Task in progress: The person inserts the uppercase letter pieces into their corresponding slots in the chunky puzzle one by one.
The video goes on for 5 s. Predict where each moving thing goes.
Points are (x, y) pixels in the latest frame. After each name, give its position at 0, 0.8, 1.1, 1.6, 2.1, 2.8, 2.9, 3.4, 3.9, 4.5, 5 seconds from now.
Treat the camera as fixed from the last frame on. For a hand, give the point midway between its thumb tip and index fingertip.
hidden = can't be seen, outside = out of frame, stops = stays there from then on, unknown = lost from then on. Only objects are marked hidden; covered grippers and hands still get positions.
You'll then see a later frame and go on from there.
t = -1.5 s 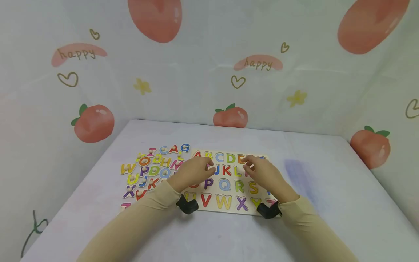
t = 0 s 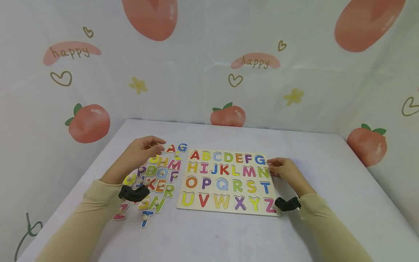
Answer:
red letter A piece: (171, 148) (171, 148) (171, 148) (171, 148) (172, 149) (172, 149) (172, 149) (173, 145) (194, 153) stops
left hand: (161, 146) (161, 138) (164, 140) (167, 144) (168, 147) (168, 150) (168, 150) (169, 146) (190, 152) (193, 156) (192, 156)

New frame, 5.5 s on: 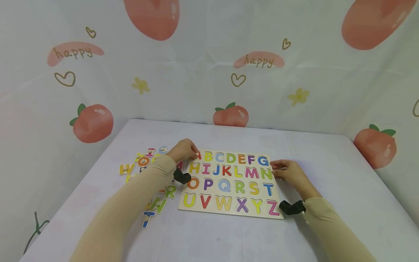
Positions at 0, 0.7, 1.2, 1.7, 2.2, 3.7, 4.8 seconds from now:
yellow letter B piece: (157, 159) (157, 159) (157, 159) (157, 159) (157, 159) (181, 149) (208, 156)
left hand: (194, 157) (180, 144) (156, 140) (140, 146) (150, 154) (177, 148) (207, 155)

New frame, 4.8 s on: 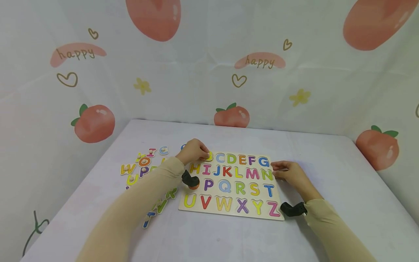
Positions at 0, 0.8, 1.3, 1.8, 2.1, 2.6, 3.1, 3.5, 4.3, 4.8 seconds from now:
left hand: (207, 156) (207, 157) (207, 157) (202, 148) (191, 142) (160, 141) (151, 145) (158, 148) stops

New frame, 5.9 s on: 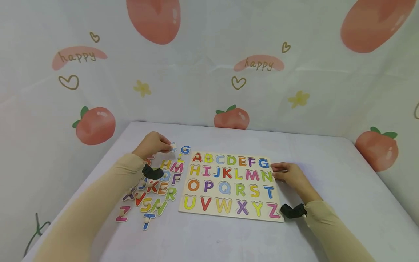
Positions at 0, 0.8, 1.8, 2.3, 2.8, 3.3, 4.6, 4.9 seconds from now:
light blue letter C piece: (173, 146) (220, 157) stops
left hand: (169, 148) (217, 158) (219, 160) (205, 146) (169, 144) (148, 163) (151, 174) (153, 168)

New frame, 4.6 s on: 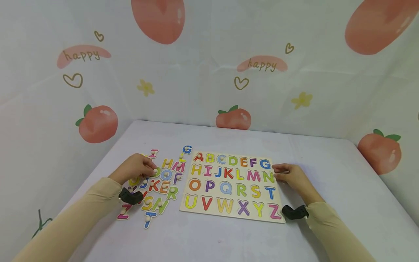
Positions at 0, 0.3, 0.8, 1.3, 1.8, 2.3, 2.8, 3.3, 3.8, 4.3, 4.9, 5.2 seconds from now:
green letter D piece: (156, 172) (158, 165) (199, 155) (229, 155) (234, 160) stops
left hand: (153, 173) (155, 167) (196, 155) (226, 157) (231, 161) (231, 162) (232, 162) (231, 155) (198, 142) (160, 168) (161, 187) (161, 189)

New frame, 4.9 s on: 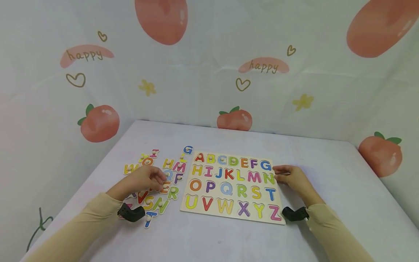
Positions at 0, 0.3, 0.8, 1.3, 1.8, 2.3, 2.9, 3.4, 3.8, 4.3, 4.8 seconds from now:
orange letter E piece: (165, 188) (165, 188) (165, 188) (174, 176) (219, 157) (239, 157) (245, 162) stops
left hand: (162, 187) (162, 189) (162, 189) (171, 176) (217, 160) (238, 159) (243, 163) (243, 164) (243, 165) (238, 152) (202, 151)

